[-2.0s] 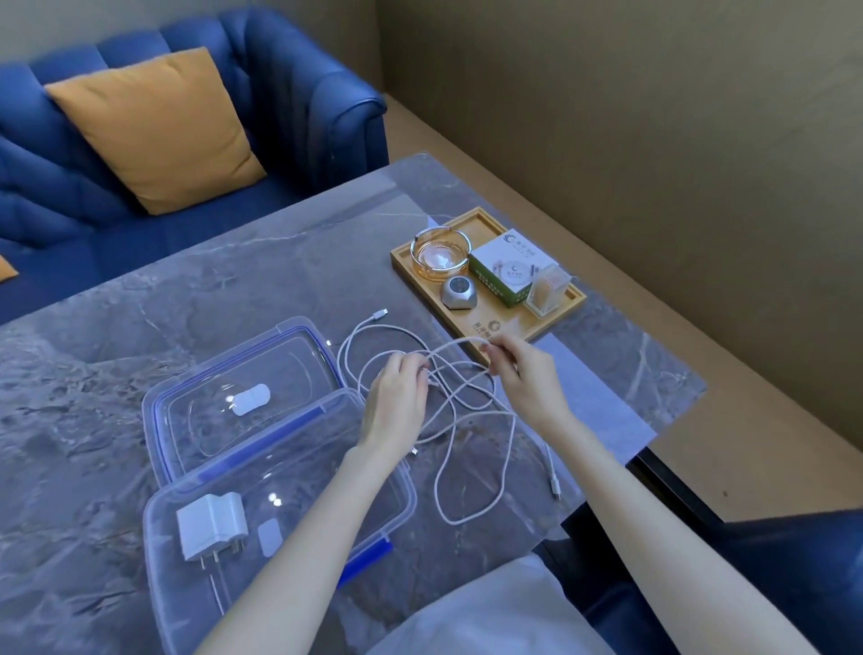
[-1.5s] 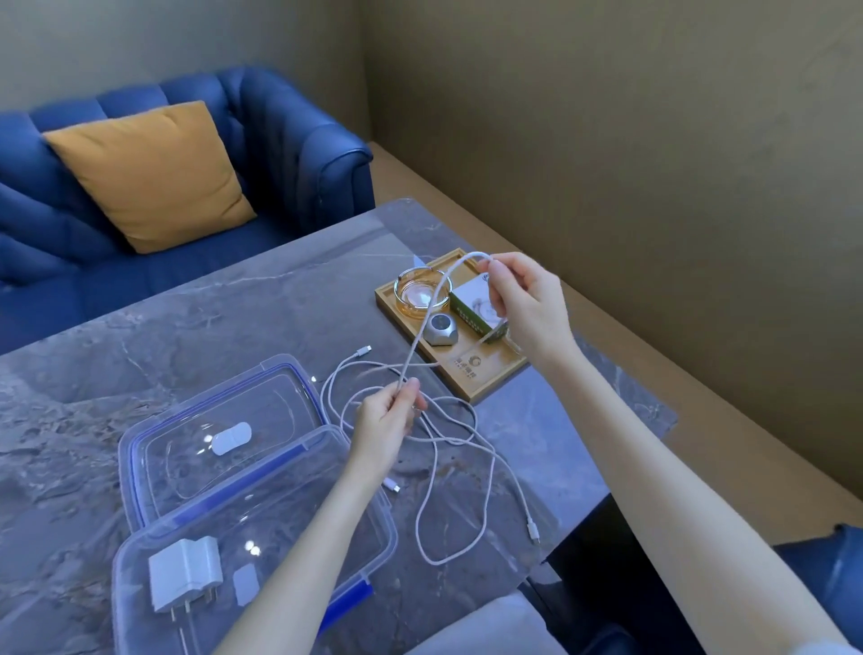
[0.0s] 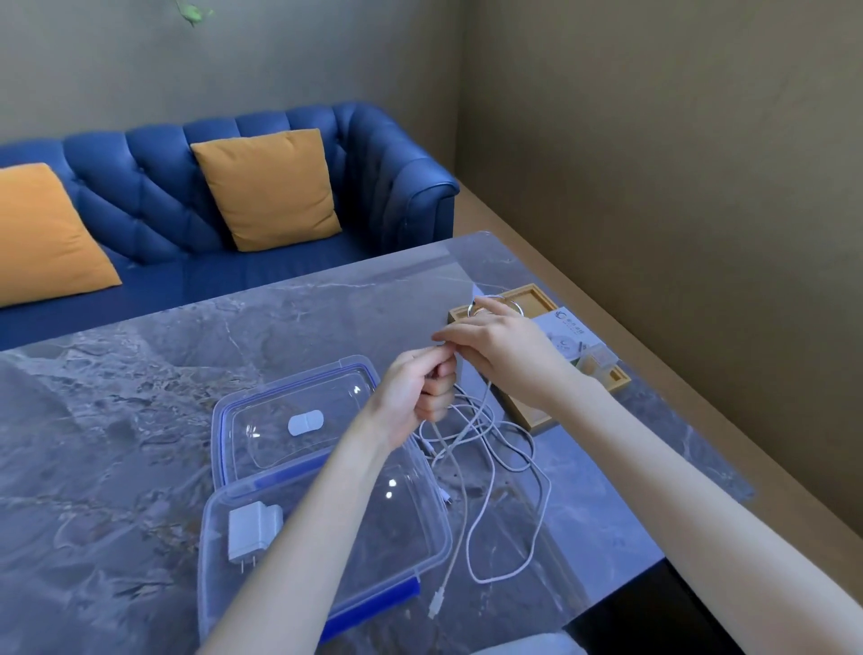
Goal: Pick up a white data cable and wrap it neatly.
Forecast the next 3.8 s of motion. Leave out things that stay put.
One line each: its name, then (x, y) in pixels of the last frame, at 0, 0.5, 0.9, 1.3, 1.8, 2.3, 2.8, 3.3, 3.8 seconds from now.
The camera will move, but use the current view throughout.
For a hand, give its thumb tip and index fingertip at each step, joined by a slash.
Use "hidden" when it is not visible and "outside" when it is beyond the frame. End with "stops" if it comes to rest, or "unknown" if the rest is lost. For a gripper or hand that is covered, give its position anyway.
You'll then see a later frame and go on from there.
white data cable: (452, 392) (492, 258) (444, 348) (393, 437) (387, 431) (398, 424) (341, 434) (359, 434) (342, 390)
left hand: (448, 340)/(438, 370) (425, 384)/(437, 408) (412, 369)/(424, 391) (395, 345)/(418, 359) (390, 374)/(416, 386) (392, 389)/(423, 409) (316, 334)/(349, 338) (365, 397)/(393, 416) (311, 353)/(316, 364)
right hand: (458, 335)/(436, 327) (534, 258)/(517, 242) (450, 354)/(438, 333) (370, 473)/(380, 484) (394, 471)/(420, 483) (389, 376)/(405, 381) (358, 466)/(356, 492) (361, 409)/(388, 422) (350, 397)/(341, 428)

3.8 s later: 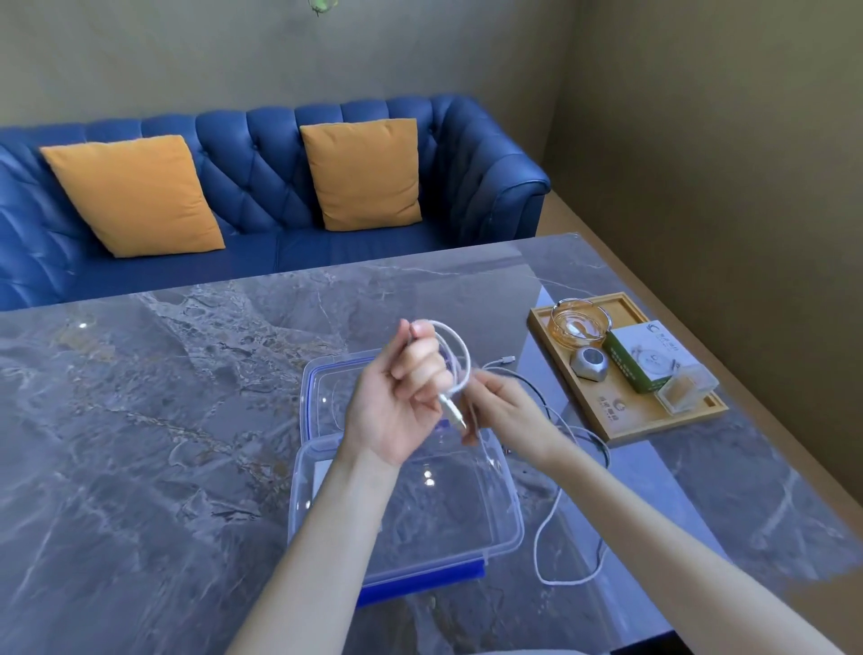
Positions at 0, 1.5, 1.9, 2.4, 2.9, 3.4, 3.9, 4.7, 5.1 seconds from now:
white data cable: (453, 365) (403, 378) (438, 402) (439, 378) (419, 409) (445, 426) (469, 431) (457, 429) (458, 440)
left hand: (433, 324)/(443, 334) (347, 310)/(376, 307) (440, 365)/(458, 405) (404, 335)/(421, 363) (395, 338)/(438, 356) (454, 366)/(478, 454) (459, 385)/(481, 409) (436, 412)/(445, 435) (447, 423)/(447, 449)
right hand: (453, 374)/(441, 402) (437, 414)/(419, 432) (446, 379)/(454, 385) (450, 391)/(433, 405) (448, 462)/(438, 477) (452, 410)/(450, 400) (465, 381)/(470, 400) (446, 413)/(453, 438) (460, 417)/(447, 421)

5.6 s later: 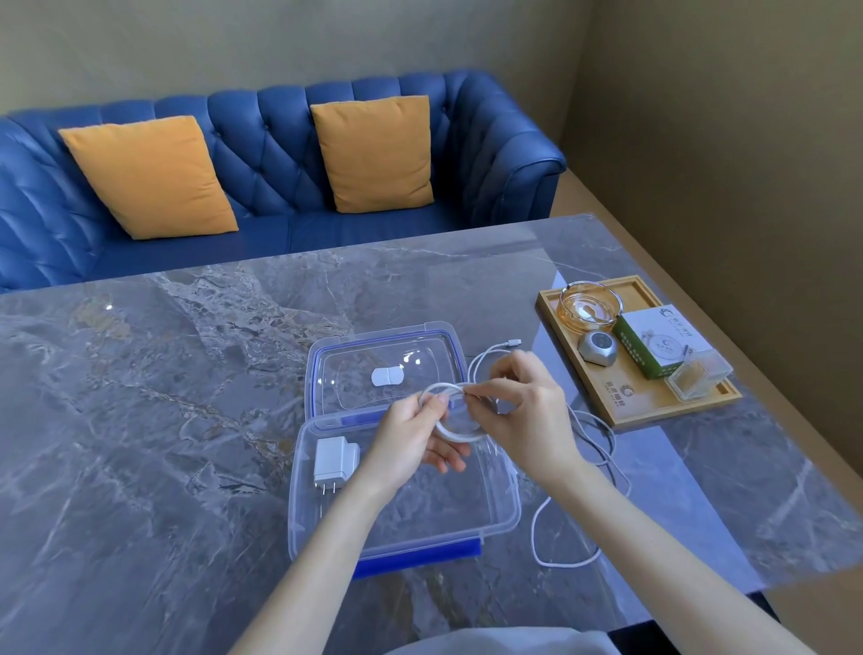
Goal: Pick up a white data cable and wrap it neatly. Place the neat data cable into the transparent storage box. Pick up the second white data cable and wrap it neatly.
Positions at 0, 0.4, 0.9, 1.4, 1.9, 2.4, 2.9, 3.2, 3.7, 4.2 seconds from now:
white data cable: (456, 412) (459, 402) (443, 437) (422, 466) (402, 454) stops
white data cable: (580, 497) (580, 497) (580, 497) (580, 497) (580, 497) (580, 497) (580, 497) (580, 497) (580, 497) (615, 439)
left hand: (445, 395)/(444, 419) (442, 385)/(445, 411) (430, 418)/(414, 443) (414, 445)/(410, 469) (381, 459)/(382, 447) (392, 465)/(372, 439) (390, 454)/(379, 436) (403, 414)/(404, 415) (544, 418)/(553, 383) (529, 406)/(538, 394)
right hand: (471, 394)/(469, 390) (467, 383)/(450, 375) (464, 409)/(487, 438) (443, 441)/(464, 456) (420, 444)/(426, 447) (412, 441)/(415, 445) (421, 425)/(426, 430) (443, 421)/(438, 410) (579, 449)/(583, 413) (609, 477)/(617, 462)

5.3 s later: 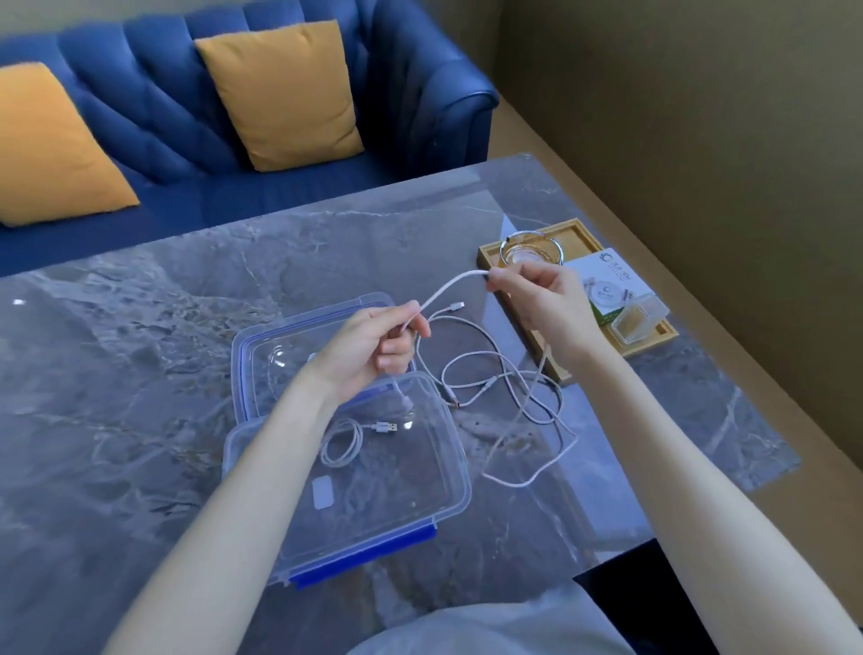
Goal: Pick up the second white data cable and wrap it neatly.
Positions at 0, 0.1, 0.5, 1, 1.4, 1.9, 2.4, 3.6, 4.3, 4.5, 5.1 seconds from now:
white data cable: (499, 304) (486, 298) (445, 292) (360, 426) (367, 392) (345, 388) (333, 391) (338, 365) (374, 417) (379, 412) (349, 354)
left hand: (419, 305)/(427, 336) (400, 319)/(406, 351) (374, 359)/(379, 386) (345, 331)/(371, 327) (387, 372)/(414, 394) (336, 352)/(348, 366) (278, 291)/(308, 297) (286, 295)/(310, 296) (385, 388)/(399, 418) (375, 356)/(387, 389) (321, 315)/(318, 321)
right hand: (489, 269)/(490, 292) (482, 258)/(483, 281) (456, 264)/(456, 269) (359, 445)/(371, 452) (375, 364)/(374, 361) (348, 316)/(349, 333) (349, 412)/(346, 425) (366, 393)/(340, 376) (369, 378)/(376, 358) (380, 354)/(367, 350) (397, 372)/(368, 381)

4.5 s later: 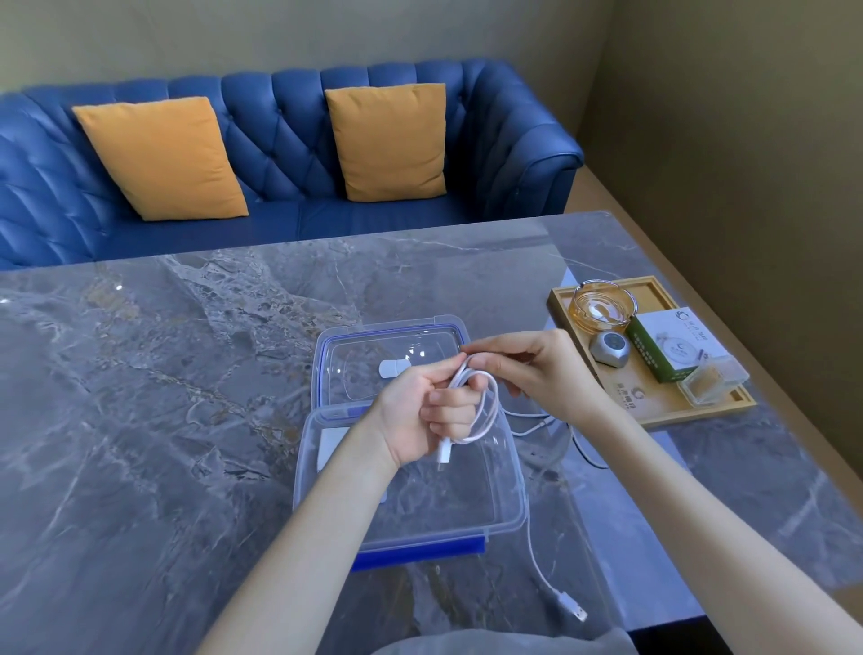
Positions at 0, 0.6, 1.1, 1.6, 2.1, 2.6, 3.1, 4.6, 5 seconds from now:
white data cable: (472, 402) (451, 348) (431, 398) (461, 387) (433, 372) (449, 406) (456, 419) (469, 417) (453, 410)
left hand: (470, 356)/(484, 383) (430, 313)/(434, 314) (420, 353)/(449, 375) (463, 349)/(462, 379) (411, 318)/(439, 325) (458, 347)/(476, 413) (465, 357)/(458, 407) (451, 393)/(459, 415) (444, 390)/(460, 412)
right hand: (473, 355)/(461, 351) (481, 378)/(455, 380) (460, 408)/(468, 413) (490, 338)/(502, 382) (453, 414)/(447, 421) (457, 383)/(453, 385) (456, 389)/(480, 402) (456, 374)/(446, 398) (456, 401)/(448, 404)

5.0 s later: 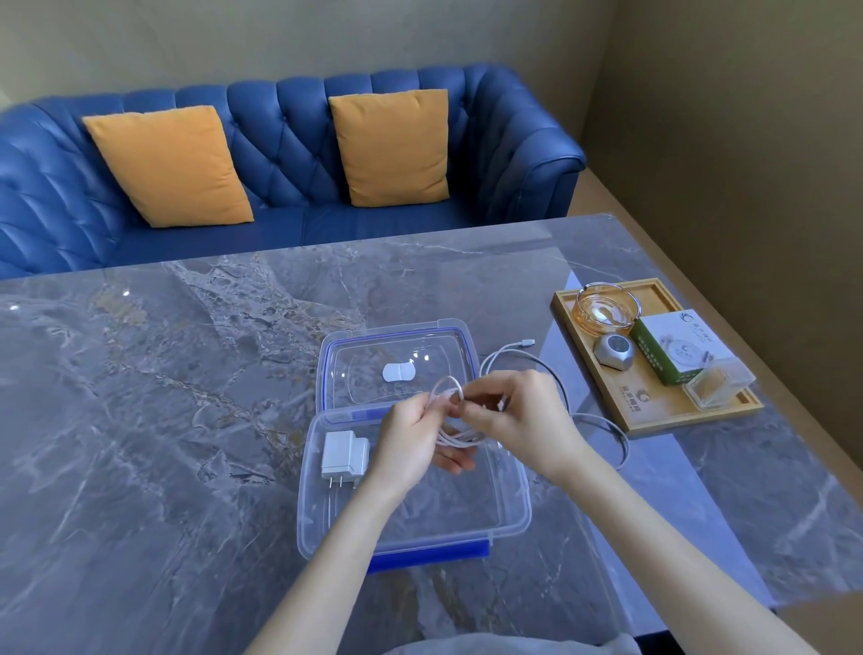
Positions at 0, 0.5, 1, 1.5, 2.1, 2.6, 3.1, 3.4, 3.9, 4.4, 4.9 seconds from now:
white data cable: (456, 413) (460, 406) (461, 400) (469, 407) (467, 424) (457, 435) (450, 441) (441, 432) (439, 417) (439, 418) (443, 398)
left hand: (447, 393)/(463, 415) (448, 388)/(466, 407) (446, 381)/(459, 407) (452, 388)/(464, 413) (451, 398)/(456, 434) (455, 410)/(447, 439) (438, 448)/(441, 440) (413, 417)/(427, 424) (420, 418)/(439, 406) (416, 413)/(435, 405) (427, 408)/(440, 406)
right hand: (459, 404)/(451, 407) (465, 394)/(469, 400) (478, 384)/(489, 395) (474, 392)/(485, 369) (485, 392)/(524, 430) (473, 434)/(504, 442) (472, 439)/(469, 451) (457, 443)/(480, 464) (456, 434)/(474, 462) (458, 433)/(445, 442) (464, 438)/(449, 435)

